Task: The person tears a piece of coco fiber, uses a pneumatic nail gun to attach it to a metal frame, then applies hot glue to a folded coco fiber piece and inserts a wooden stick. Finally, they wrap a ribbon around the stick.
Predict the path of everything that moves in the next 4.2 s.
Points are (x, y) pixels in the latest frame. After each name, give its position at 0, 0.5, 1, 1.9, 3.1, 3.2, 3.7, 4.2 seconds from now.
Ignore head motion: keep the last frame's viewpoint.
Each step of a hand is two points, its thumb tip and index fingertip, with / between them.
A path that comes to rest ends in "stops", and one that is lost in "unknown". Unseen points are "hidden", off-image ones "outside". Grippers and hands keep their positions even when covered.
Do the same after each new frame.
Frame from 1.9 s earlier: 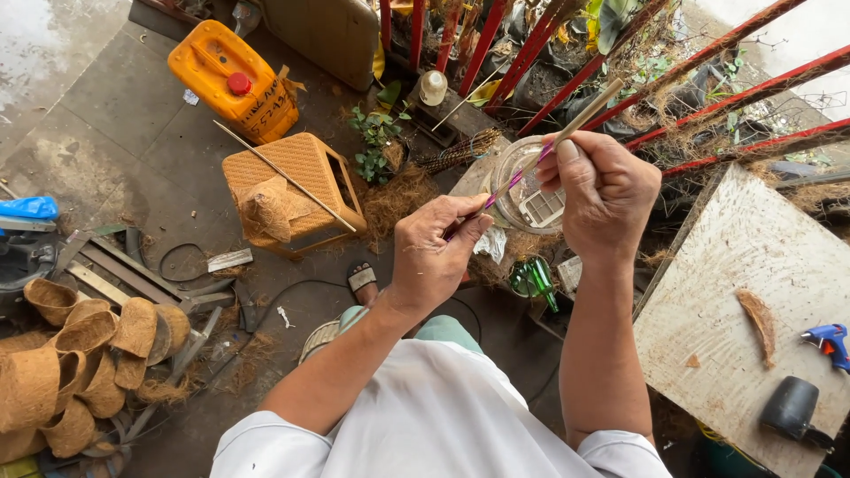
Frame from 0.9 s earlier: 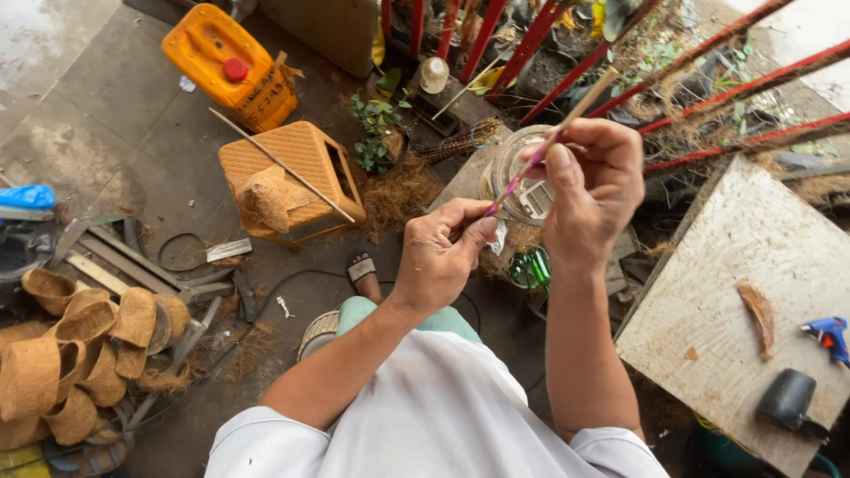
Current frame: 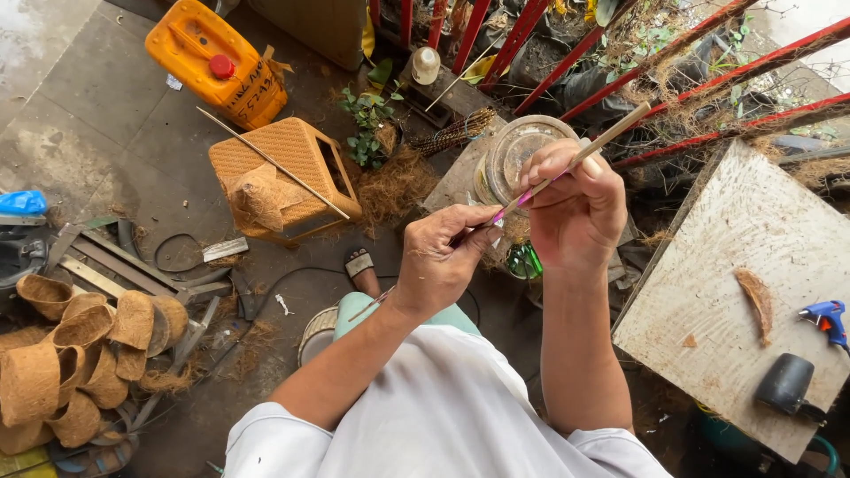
left hand: (499, 225)/(499, 211) (499, 230)/(498, 216) (493, 227)/(493, 220) (495, 235)/(490, 225) (500, 239)/(494, 231) stops
right hand: (592, 166)/(546, 166) (565, 183)/(543, 177) (547, 165)/(548, 157) (579, 175)/(563, 143) (566, 189)/(534, 179) (563, 190)/(535, 180) (563, 184)/(532, 180) (555, 198)/(532, 176)

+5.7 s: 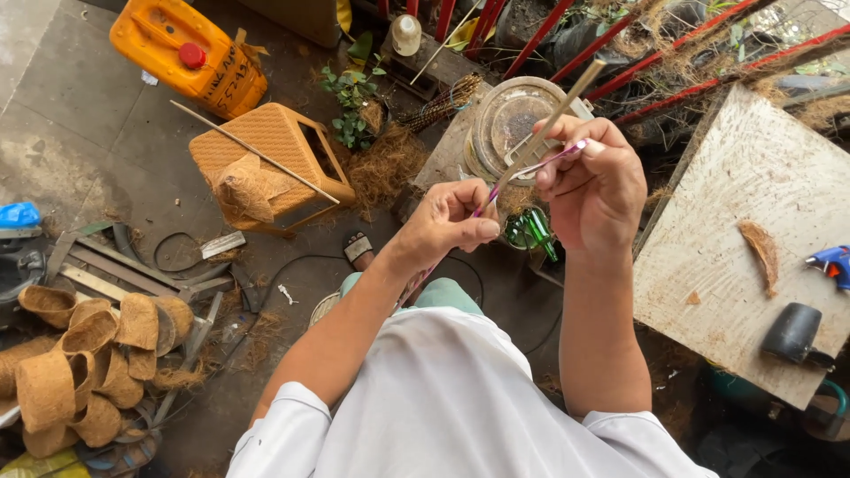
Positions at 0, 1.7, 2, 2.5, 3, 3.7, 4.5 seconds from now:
thin wooden stick: (489, 199) (544, 274) (684, 279) (645, 271) (504, 226) (645, 359) (555, 268)
purple and white ribbon: (531, 167) (767, 362) (722, 402) (668, 291) (584, 385) (615, 348) (653, 304)
left hand: (501, 229)/(486, 224) (580, 203)/(589, 213) (701, 280)/(707, 287) (680, 281)/(680, 275) (595, 256)/(600, 252) (659, 381)/(679, 371) (576, 277)/(579, 281)
right hand: (586, 145)/(578, 155) outside outside (719, 264)/(691, 297) (630, 376)/(631, 384) (744, 452)/(666, 364) (631, 431)/(641, 415)

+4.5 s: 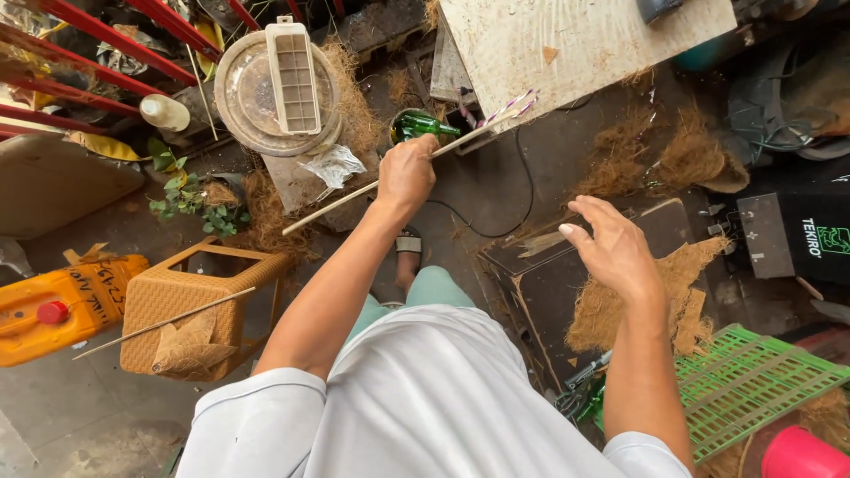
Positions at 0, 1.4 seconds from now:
thin wooden stick: (404, 170) (202, 343)
left hand: (425, 157)/(431, 157) (202, 356)/(163, 372)
right hand: (567, 231)/(570, 206) (248, 310)/(252, 302)

